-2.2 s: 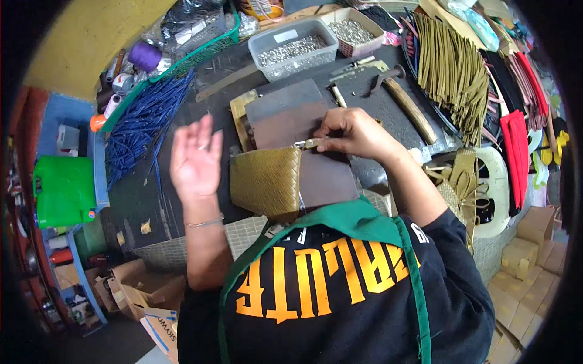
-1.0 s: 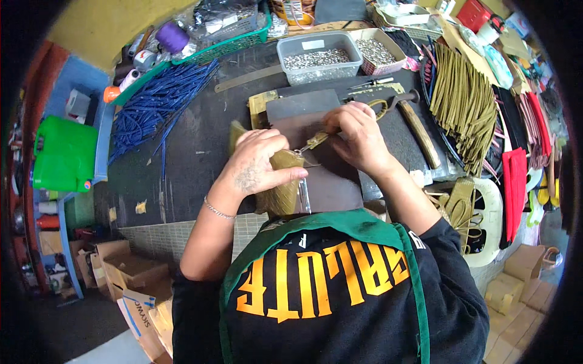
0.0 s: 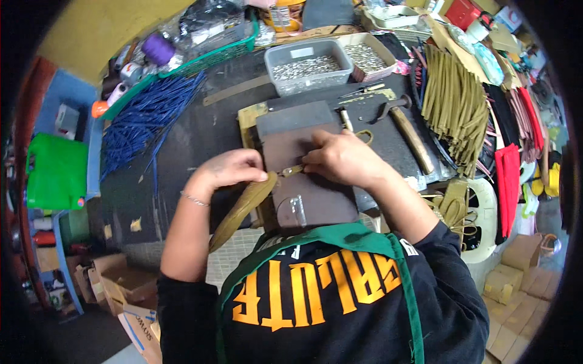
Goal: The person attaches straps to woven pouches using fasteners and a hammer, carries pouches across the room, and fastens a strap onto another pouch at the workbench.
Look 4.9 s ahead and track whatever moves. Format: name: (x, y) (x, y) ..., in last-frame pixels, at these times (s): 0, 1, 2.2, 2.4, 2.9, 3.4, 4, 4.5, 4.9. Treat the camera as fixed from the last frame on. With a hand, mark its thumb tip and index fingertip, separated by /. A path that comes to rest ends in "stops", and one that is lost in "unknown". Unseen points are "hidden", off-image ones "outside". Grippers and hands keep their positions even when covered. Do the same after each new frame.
olive woven pouch: (242, 209) (230, 190) (260, 209) (260, 210) (262, 210) (263, 210) (263, 212) (256, 212) (256, 213)
olive loop strap with clasp: (295, 169) (302, 163) (310, 156) (309, 157) (309, 158) (306, 161) (299, 163) (353, 132) (351, 130)
black and yellow screwdriver: hidden hidden (323, 134) (321, 134) (309, 136) (298, 138) (291, 141) (292, 138) (285, 142)
left hand: (262, 178)/(258, 172) (271, 175)/(271, 169) (290, 169)/(288, 161) (289, 171)/(289, 160) (288, 173)/(284, 167) (290, 172)/(287, 164) (288, 172)/(285, 159) (284, 162)/(297, 140) (294, 161)/(298, 128)
right hand: (313, 170)/(316, 166) (317, 161)/(308, 153) (317, 143)/(324, 126) (314, 143)/(324, 128) (302, 148)/(308, 125) (294, 152)/(298, 127) (287, 157)/(289, 132) (285, 159)/(288, 133) (280, 163)/(287, 138)

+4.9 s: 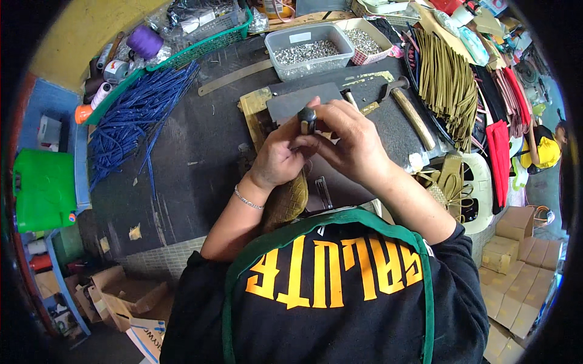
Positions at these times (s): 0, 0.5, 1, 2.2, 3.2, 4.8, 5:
olive woven pouch: (288, 198) (289, 196) (302, 195) stops
olive loop strap with clasp: (369, 108) (332, 129) (346, 122) (363, 103) (352, 113) stops
black and yellow screwdriver: (307, 122) (304, 121) (289, 120) (288, 124) (314, 133) (284, 135) (283, 131)
wooden-handled hammer: (412, 115) (412, 115) (411, 108) (420, 114) (485, 68) (397, 111) (394, 113)
left hand: (314, 142)/(317, 107) (315, 151)/(321, 129) (311, 119)/(304, 134) (316, 123)/(305, 137) (331, 135)/(318, 146) (312, 130)/(304, 141) (310, 124)/(302, 139)
right hand: (306, 143)/(312, 117) (308, 141)/(316, 118) (396, 112)/(404, 99) (318, 150)/(316, 144) (480, 81)/(464, 81) (396, 126)/(404, 112) (395, 129)/(401, 111)

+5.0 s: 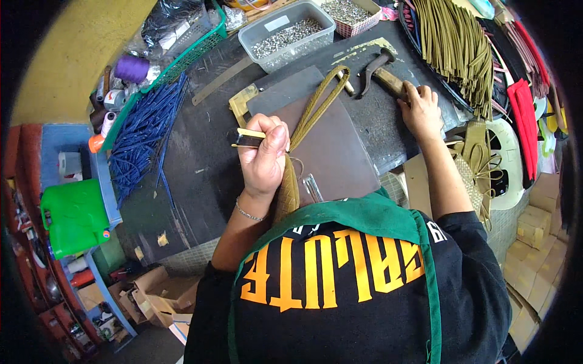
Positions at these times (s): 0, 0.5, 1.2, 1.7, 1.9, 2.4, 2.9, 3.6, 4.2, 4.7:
olive woven pouch: (288, 193) (288, 193) (288, 193) (288, 193) (288, 193) (288, 193) (288, 193) (281, 195) (289, 206) (289, 206)
olive loop strap with clasp: (319, 105) (298, 143) (299, 142) (327, 106) (327, 106) (327, 106) (327, 106) (313, 113) (320, 105) (308, 96)
black and yellow screwdriver: (252, 138) (223, 160) (254, 148) (262, 143) (268, 141) (301, 127) (296, 137) (300, 148) (335, 160) (336, 162)
wooden-handled hammer: (394, 85) (401, 94) (401, 94) (401, 94) (394, 84) hidden (453, 49) (389, 102) stops
left hand: (278, 126)/(276, 141) (249, 147)/(248, 155) (281, 141)/(276, 148) (289, 139)/(280, 147) (296, 140)/(287, 147) (316, 130)/(304, 138) (312, 137)/(301, 147) (284, 150)/(270, 126) (295, 158)/(288, 158) (289, 159)/(291, 157)
right hand: (402, 102)/(406, 81) (313, 143)/(307, 128) (311, 143)/(309, 130) (396, 79)/(405, 60) (400, 97)/(406, 77) unknown

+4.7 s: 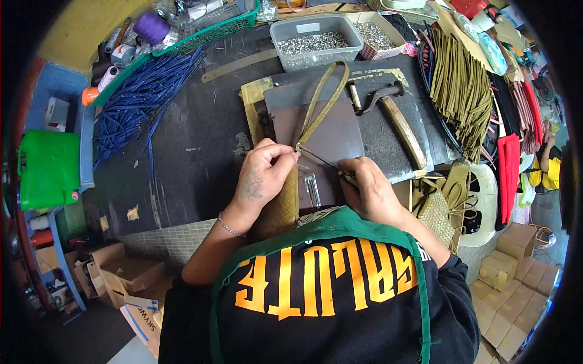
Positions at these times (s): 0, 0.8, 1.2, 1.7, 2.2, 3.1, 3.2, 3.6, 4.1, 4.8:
olive woven pouch: (281, 202) (285, 210) (284, 213) (285, 208) (273, 197) (267, 197) (267, 198) (274, 197) (277, 197) (281, 191)
olive loop strap with clasp: (323, 102) (347, 111) (334, 100) (333, 100) (334, 103) (335, 139) (334, 139) (332, 128) (338, 117) (358, 79)
black and yellow screwdriver: (337, 169) (355, 134) (339, 130) (338, 133) (339, 127) (339, 144) (339, 143) (332, 141) (332, 139) hidden
left hand: (292, 157)/(293, 155) (300, 158)/(295, 158) (300, 159)/(295, 159) (304, 158)/(295, 160) (303, 158)/(299, 152) (298, 152)/(297, 148) (298, 153)/(298, 149) (298, 152)/(297, 149) (299, 149)/(296, 145) (307, 146)/(299, 135)
right hand: (347, 184)/(344, 165) (321, 156)/(345, 146) (305, 148)/(322, 138) (307, 149)/(323, 141) (317, 142)/(332, 135) (371, 148)/(355, 139) (369, 147)/(354, 138) (366, 143)/(350, 137) (361, 139)/(349, 133) (308, 145)/(310, 144)

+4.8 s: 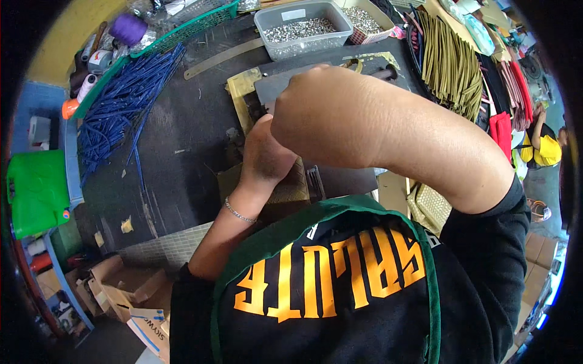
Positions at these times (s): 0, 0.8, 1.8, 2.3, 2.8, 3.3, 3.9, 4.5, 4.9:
olive woven pouch: (282, 187) (282, 189) (280, 185) (287, 194) (292, 195) (298, 201) (299, 189) (303, 202) (294, 195)
olive loop strap with clasp: (353, 64) (301, 132) (322, 106) (308, 150) (313, 151) (309, 157) (322, 139) (326, 138) (314, 137)
black and yellow screwdriver: hidden hidden (339, 92) (332, 142) (339, 154) (331, 166) (348, 148) (349, 139) (339, 113)
left hand: (305, 137)/(296, 125) (296, 141)/(289, 134) (290, 156)/(275, 142) (286, 156)/(281, 150) (297, 164)/(282, 155) (299, 164)/(294, 155) (306, 150)/(300, 151) (315, 149)/(306, 151) (303, 136)/(294, 136)
right hand: (311, 137)/(312, 135) (302, 109)/(296, 107) (344, 104)/(338, 85) (314, 171)/(309, 149) (315, 164)/(313, 148) (319, 164)/(316, 151) (333, 152)/(326, 135) (326, 146)/(327, 135) (323, 135)/(324, 129)

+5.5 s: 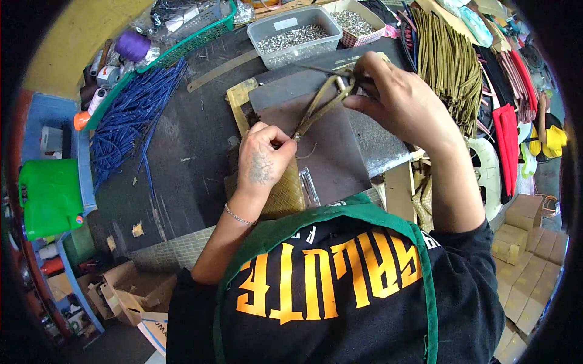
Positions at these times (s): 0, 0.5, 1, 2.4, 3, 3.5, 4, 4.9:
olive loop strap with clasp: (323, 102) (318, 94) (304, 117) (312, 82) (312, 82) (312, 82) (312, 82) (303, 126)
black and yellow screwdriver: (351, 78) (326, 122) (312, 120) (270, 97) (285, 104) (301, 110) (292, 106) (294, 122)
wooden-handled hammer: (391, 111) (391, 111) hidden (386, 99) outside (341, 30) (422, 8) hidden
left hand: (292, 143)/(285, 143) (290, 142)/(285, 137) (291, 142)/(287, 141) (292, 111)/(301, 118) (300, 117)/(303, 121) (309, 121)/(308, 124) (304, 122)/(305, 125) (291, 141)/(278, 130)
right hand: (352, 98)/(365, 76) (340, 121)/(334, 111) (323, 116)/(325, 108) (393, 126)/(403, 105) (414, 56)/(394, 0) (409, 54)/(374, 7) (429, 55)/(421, 19) (287, 108)/(282, 101)

